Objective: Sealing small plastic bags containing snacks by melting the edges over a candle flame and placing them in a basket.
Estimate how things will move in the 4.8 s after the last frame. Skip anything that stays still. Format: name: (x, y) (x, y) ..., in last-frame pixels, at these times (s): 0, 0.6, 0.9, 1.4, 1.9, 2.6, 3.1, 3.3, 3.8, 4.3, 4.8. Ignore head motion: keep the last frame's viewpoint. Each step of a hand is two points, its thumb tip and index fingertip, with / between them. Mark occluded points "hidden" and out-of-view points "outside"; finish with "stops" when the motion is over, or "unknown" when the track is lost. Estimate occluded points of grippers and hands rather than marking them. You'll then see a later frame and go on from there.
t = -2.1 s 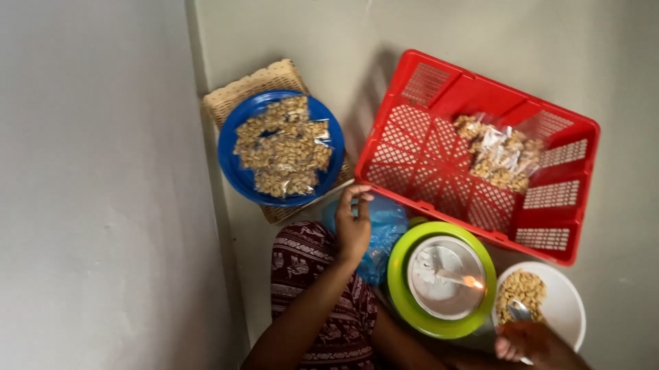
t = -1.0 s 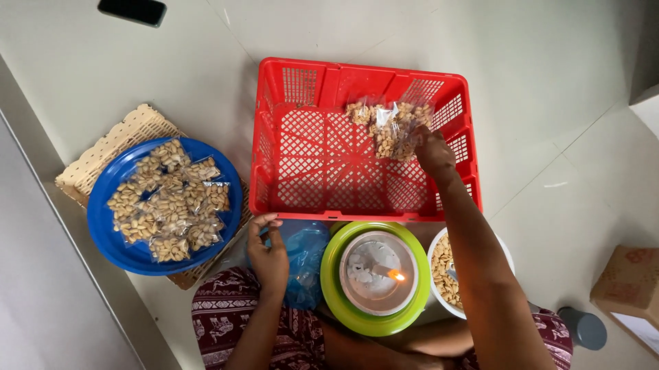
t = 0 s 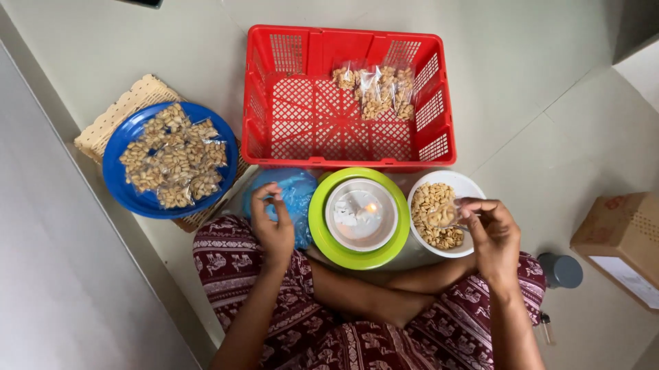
small clear bag of peanuts: (441, 213) (418, 292) (425, 309) (423, 310) (247, 291) (218, 306) (236, 300) (243, 302) (262, 310) (255, 314) (258, 326)
green plate with candle bowl: (359, 218) (359, 218) (359, 218) (359, 218) (359, 218) (359, 214) (357, 198) (361, 194) (360, 198) (396, 231) (396, 231)
white bowl of peanuts with spoon: (446, 213) (446, 213) (446, 213) (446, 213) (453, 204) (468, 212) (468, 212) (468, 212) (468, 212) (468, 212) (460, 203)
left hand: (273, 196)/(275, 184) (412, 289)/(409, 270) (413, 289)/(409, 286) (404, 290)/(401, 285) (253, 350)/outside outside outside (231, 369)/outside outside outside outside
right hand: (463, 211)/(462, 208) (416, 282)/(416, 269) (422, 290)/(421, 277) (439, 270)/(426, 259) (476, 237)/(458, 224) (382, 246)/(374, 237) (385, 237)/(385, 226) (394, 217)/(391, 204) (392, 212)/(390, 204) (477, 300)/(460, 282) (457, 223)/(453, 213)

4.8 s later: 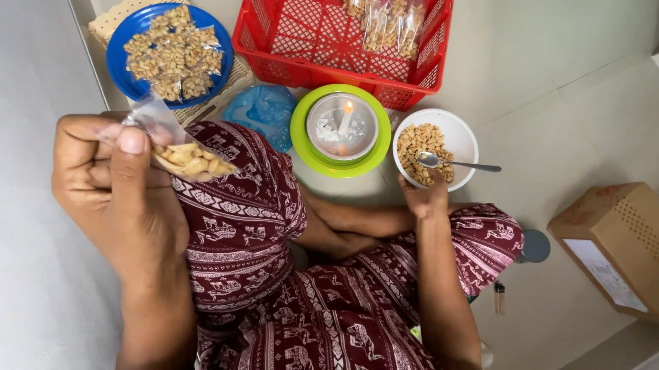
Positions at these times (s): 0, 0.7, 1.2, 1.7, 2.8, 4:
small clear bag of peanuts: (183, 150) (194, 141) (171, 134) (27, 144) (133, 136) (190, 23)
white bowl of peanuts with spoon: (436, 150) (460, 125) stops
left hand: (138, 130)/(123, 140) (153, 115)/(139, 127) (123, 110)/(115, 121) outside (100, 120)/(98, 132) (183, 17)/(187, 28)
right hand: (427, 169)/(428, 161) (510, 152)/(513, 153) (453, 172)/(459, 170) (295, 225)/(258, 175) (253, 170)/(226, 200) (502, 212)/(500, 204)

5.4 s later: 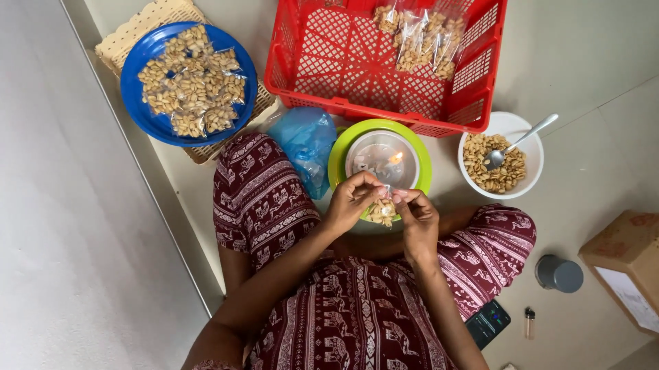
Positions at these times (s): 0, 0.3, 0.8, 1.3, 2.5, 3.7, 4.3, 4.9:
small clear bag of peanuts: (382, 208) (384, 206) (382, 202) (382, 202) (393, 189) (400, 185) (392, 181) (384, 175)
left hand: (383, 190)/(382, 186) (382, 186)/(384, 180) (376, 190)/(379, 187) (383, 189)/(379, 174) (387, 174)/(383, 171) (391, 167)/(389, 165) (387, 161)/(383, 160) (375, 159)/(372, 158)
right hand: (393, 194)/(394, 192) (398, 189)/(398, 187) (396, 191)/(395, 192) (387, 189)/(386, 188) (410, 177)/(410, 177) (418, 174)/(416, 177) (411, 171)/(409, 172) (402, 165)/(399, 169)

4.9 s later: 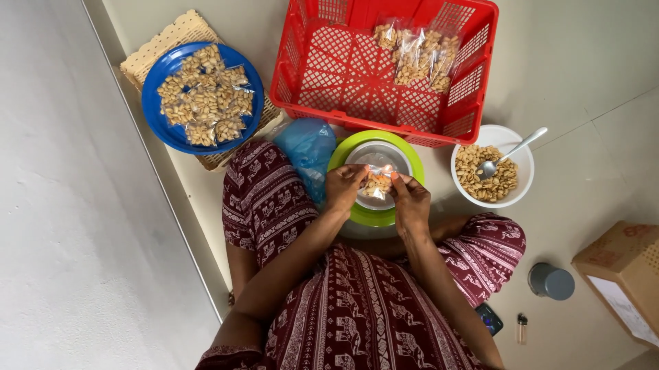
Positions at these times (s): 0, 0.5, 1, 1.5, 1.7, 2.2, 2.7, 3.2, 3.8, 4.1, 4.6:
small clear bag of peanuts: (377, 183) (372, 185) (375, 201) (386, 199) (389, 200) (384, 198) (386, 199) (387, 207) (382, 204) (377, 208) (371, 211)
left hand: (369, 168)/(367, 167) (360, 171)/(360, 172) (370, 186)/(370, 183) (377, 185)/(379, 184) (379, 186)/(379, 184) (377, 186)/(374, 185) (387, 201)/(381, 199) (393, 202)/(384, 203) (379, 202)/(376, 177) (380, 197)/(380, 186) (374, 201)/(374, 196)
right hand: (393, 174)/(392, 177) (386, 175)/(385, 179) (376, 185)/(376, 184) (398, 187)/(391, 187) (405, 185)/(394, 188) (394, 190)/(391, 190) (385, 204)/(386, 203) (391, 200)/(387, 210) (404, 200)/(399, 188) (381, 203)/(378, 207) (368, 207)/(369, 209)

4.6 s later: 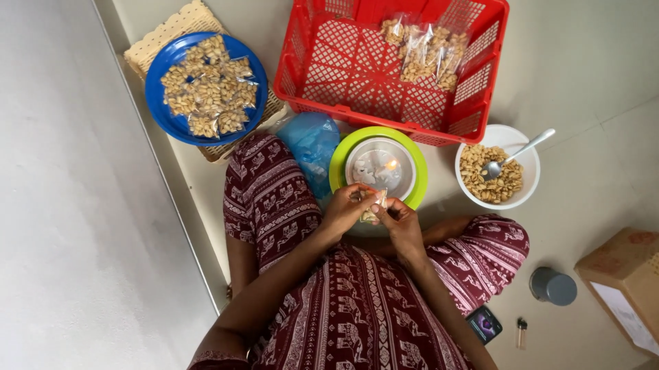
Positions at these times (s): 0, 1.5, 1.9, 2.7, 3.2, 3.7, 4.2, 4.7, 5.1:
small clear bag of peanuts: (373, 208) (200, 120) (174, 96) (177, 100) hidden hidden hidden hidden hidden
small clear bag of peanuts: hidden hidden hidden hidden (428, 66) (428, 66) (431, 60) (447, 109) (412, 205)
left hand: (376, 198)/(376, 193) (200, 118)/(194, 120) (185, 93)/(180, 94) (209, 110)/(204, 97) (270, 140)/(271, 135) (271, 137)/(268, 135) (272, 135)/(269, 131) (267, 134)/(271, 128) (353, 193)/(359, 180)

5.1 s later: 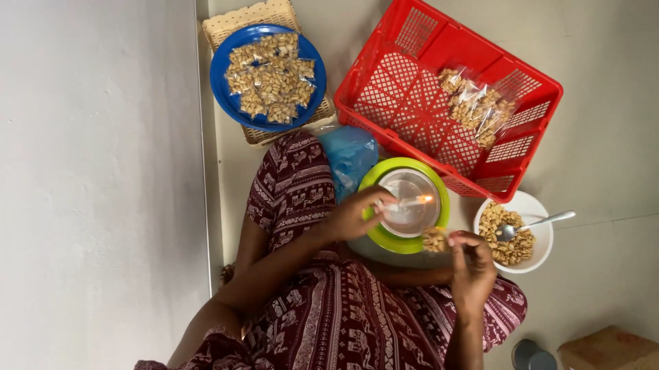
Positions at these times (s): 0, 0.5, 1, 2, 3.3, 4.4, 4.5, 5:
small clear bag of peanuts: (436, 239) (411, 251) (409, 247) (406, 244) (405, 242) (404, 237) stops
left hand: (385, 212)/(395, 201) (417, 246)/(422, 236) (413, 235)/(410, 233) (408, 225)/(411, 220) (410, 230)/(405, 227) (407, 224)/(404, 224) stops
right hand: (452, 243)/(455, 240) (422, 245)/(437, 232) (421, 239)/(422, 236) (426, 234)/(428, 230) (417, 230)/(418, 230) (414, 222)/(414, 222) (416, 222)/(415, 223) (425, 224)/(422, 225)

